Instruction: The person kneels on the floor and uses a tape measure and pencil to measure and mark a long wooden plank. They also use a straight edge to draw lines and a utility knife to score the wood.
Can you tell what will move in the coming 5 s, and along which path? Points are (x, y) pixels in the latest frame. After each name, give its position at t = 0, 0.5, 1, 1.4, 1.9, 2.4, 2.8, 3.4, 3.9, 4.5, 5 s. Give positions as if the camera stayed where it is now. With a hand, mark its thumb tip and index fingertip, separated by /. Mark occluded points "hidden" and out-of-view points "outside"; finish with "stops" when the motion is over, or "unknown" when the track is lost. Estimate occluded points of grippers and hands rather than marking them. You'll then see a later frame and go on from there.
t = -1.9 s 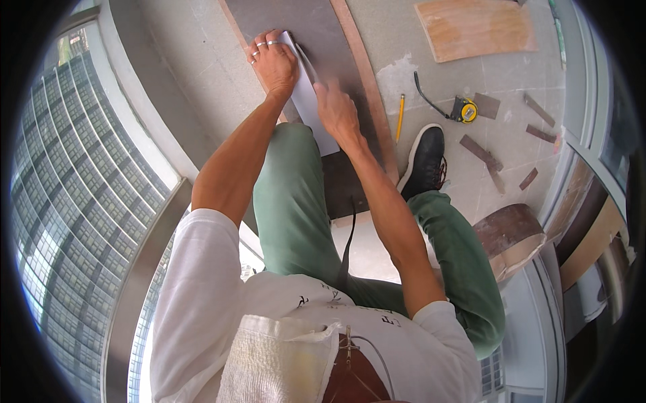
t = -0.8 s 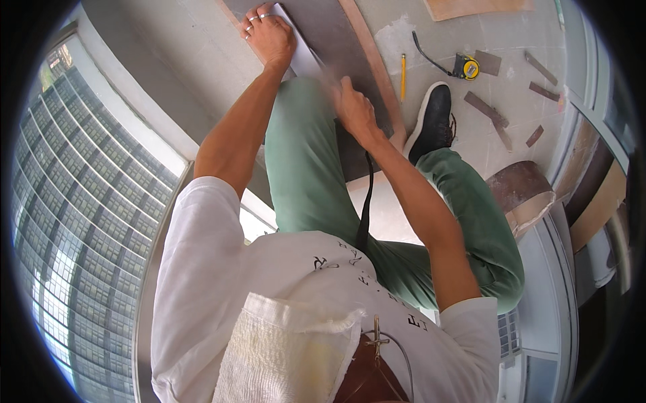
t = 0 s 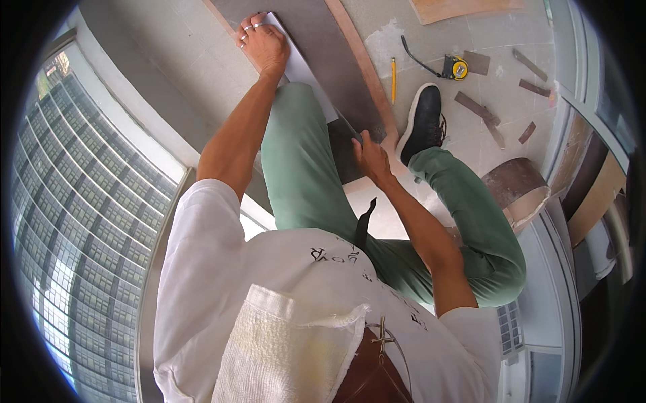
white straight edge strip: (301, 70) (301, 66) (300, 68) (301, 71) (300, 68) (301, 67) (304, 70) (301, 67) (301, 69) (302, 64) (288, 86)
gray utility knife: (350, 129) (319, 68) (303, 42) (343, 109) (346, 118) (332, 98) (395, 37) (401, 42) stops
long dark brown laminate sheet: (315, 40) (315, 40) (315, 40) (315, 40) (315, 40) (315, 40) (315, 40) (298, 22) (331, 63) (344, 91) (332, 93)
left hand: (270, 29)/(267, 16) (273, 26)/(272, 14) (273, 23)/(270, 12) (271, 28)/(270, 16) (270, 27)/(267, 15) (272, 26)/(270, 15) (272, 26)/(270, 14) (271, 26)/(269, 15) (276, 18)/(265, 11) (284, 13)/(257, 4) (245, 20)/(223, 16)
right hand: (353, 143)/(363, 139) (324, 87)/(336, 86) (310, 58)/(324, 59) (345, 119)/(354, 121) (345, 125)/(356, 125) (331, 101)/(342, 100) (392, 54)/(405, 46) (333, 51)/(340, 50) (386, 91)/(392, 84) (383, 126)/(390, 120) (371, 98)/(376, 92)

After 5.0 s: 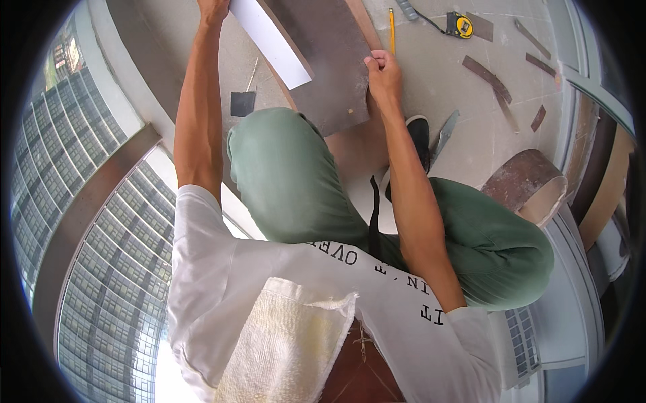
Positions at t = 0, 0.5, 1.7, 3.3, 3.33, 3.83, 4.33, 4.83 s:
white straight edge strip: (272, 40) (285, 68) (299, 75) (380, 108) (380, 107) (388, 114) (393, 124) (375, 137)
long dark brown laminate sheet: (321, 45) (306, 29) stops
left hand: outside (272, 5)/outside (270, 18)/(247, 13) (381, 114)/(379, 93) (382, 114)/(381, 94) (392, 123)/(393, 104) (396, 134)/(403, 113) (384, 122)/(391, 106)
right hand: (367, 59)/(372, 55) (344, 68)/(355, 56) (322, 124)/(339, 101) (413, 24)/(421, 16) (412, 27)/(419, 19) (435, 40)/(444, 34) (433, 52)/(442, 47) (419, 54)/(427, 45)

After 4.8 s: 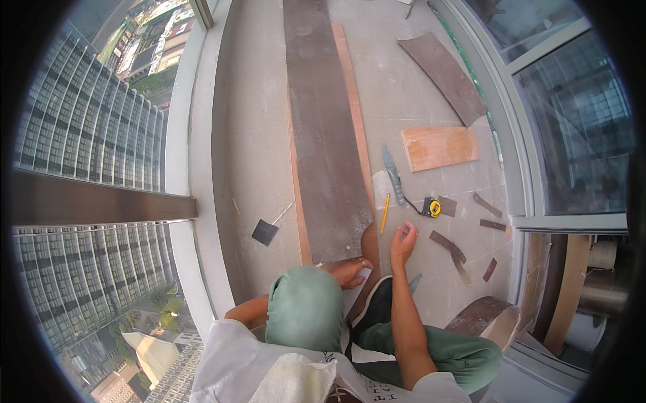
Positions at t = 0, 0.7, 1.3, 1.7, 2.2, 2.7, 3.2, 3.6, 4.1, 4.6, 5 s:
white straight edge strip: (353, 290) (348, 292) (348, 292) (348, 291) (347, 293) stops
yellow and black tape measure: (432, 208) (432, 208) (432, 208) (432, 208) (432, 208) (434, 207) (431, 203) (436, 211) (476, 388) hidden (568, 374)
left hand: (363, 279)/(372, 267) (355, 273)/(358, 261) (354, 280)/(360, 264) (353, 279)/(359, 262) (352, 278)/(355, 264) (347, 275)/(345, 265) (337, 272)/(337, 259) (310, 288)/(305, 279) (478, 372)/(453, 350) unknown
right hand: (398, 229)/(405, 223) (371, 213)/(373, 207) (373, 216)/(372, 211) (378, 219)/(378, 214) (381, 222)/(379, 218) (433, 207)/(446, 199) (426, 212)/(436, 192) (431, 228)/(434, 204) outside/(487, 363) unknown

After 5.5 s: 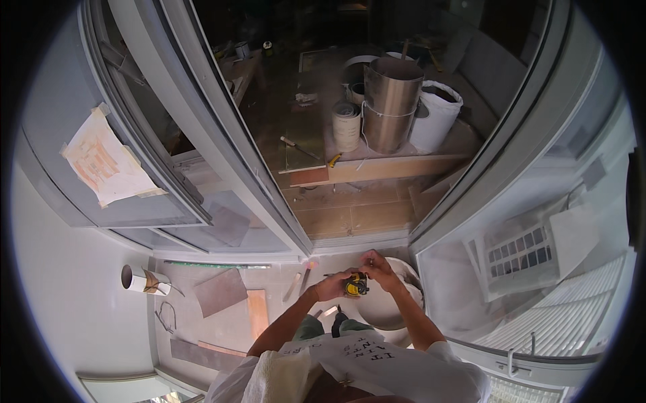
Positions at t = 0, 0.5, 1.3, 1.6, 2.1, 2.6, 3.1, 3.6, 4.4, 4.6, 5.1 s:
yellow and black tape measure: (354, 285) (389, 200) (369, 135) (340, 124) (261, 141) (237, 156) (213, 127) (217, 101) (253, 65) (259, 54) (263, 42)
left hand: (351, 275)/(364, 273) (388, 187)/(399, 200) (379, 139)/(382, 150) (347, 134)/(349, 139) (256, 144)/(262, 146) (230, 161)/(236, 161) (211, 130)/(215, 133) (221, 102)/(223, 106) (255, 68)/(256, 73) (261, 58)/(262, 62) (267, 49)/(266, 53)
right hand: (362, 269)/(363, 261) (404, 191)/(406, 184) (395, 113)/(396, 112) (352, 97)/(350, 98) (297, 154)/(295, 152) (260, 149)/(257, 149) (233, 139)/(232, 139) (229, 97)/(230, 99) (259, 63)/(260, 67) (270, 52)/(271, 54) (304, 28)/(304, 30)

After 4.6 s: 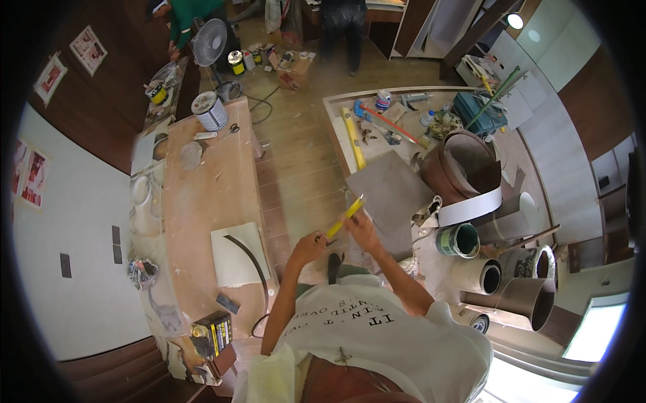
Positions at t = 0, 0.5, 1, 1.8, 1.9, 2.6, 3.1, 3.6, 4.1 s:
yellow and black tape measure: (323, 240) (290, 156) (282, 108) (277, 56) (285, 54) (299, 42) (313, 27) (281, 33) (205, 62)
left hand: (325, 239)/(323, 243) (296, 160)/(293, 166) (285, 107)/(283, 114) (279, 57)/(276, 62) (288, 54)/(285, 59) (301, 42)/(300, 46) (315, 29)/(311, 33) (283, 31)/(280, 36) (212, 61)/(210, 64)
right hand: (344, 219)/(345, 222) (399, 116)/(396, 121) (319, 91)/(318, 97) (307, 45)/(306, 50) (317, 47)/(316, 51) (329, 36)/(327, 41) (351, 27)/(348, 30) (332, 28)/(333, 32) (274, 34)/(275, 37)

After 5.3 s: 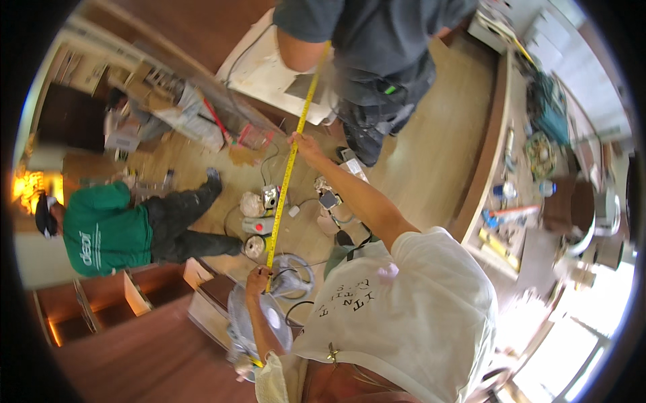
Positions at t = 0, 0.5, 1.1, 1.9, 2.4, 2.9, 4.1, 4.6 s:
yellow and black tape measure: (264, 283) (271, 200) (281, 211) (276, 198) (267, 207) stops
left hand: (267, 264)/(271, 268) (273, 185)/(275, 191) (262, 211)/(266, 214) (271, 200)/(274, 200) stops
right hand: (297, 134)/(292, 142) (288, 145)/(282, 150) (336, 90)/(328, 94) (341, 129)/(342, 128) (335, 139)/(334, 139) (305, 126)/(305, 129) (310, 122)/(305, 122) (312, 116)/(305, 122)

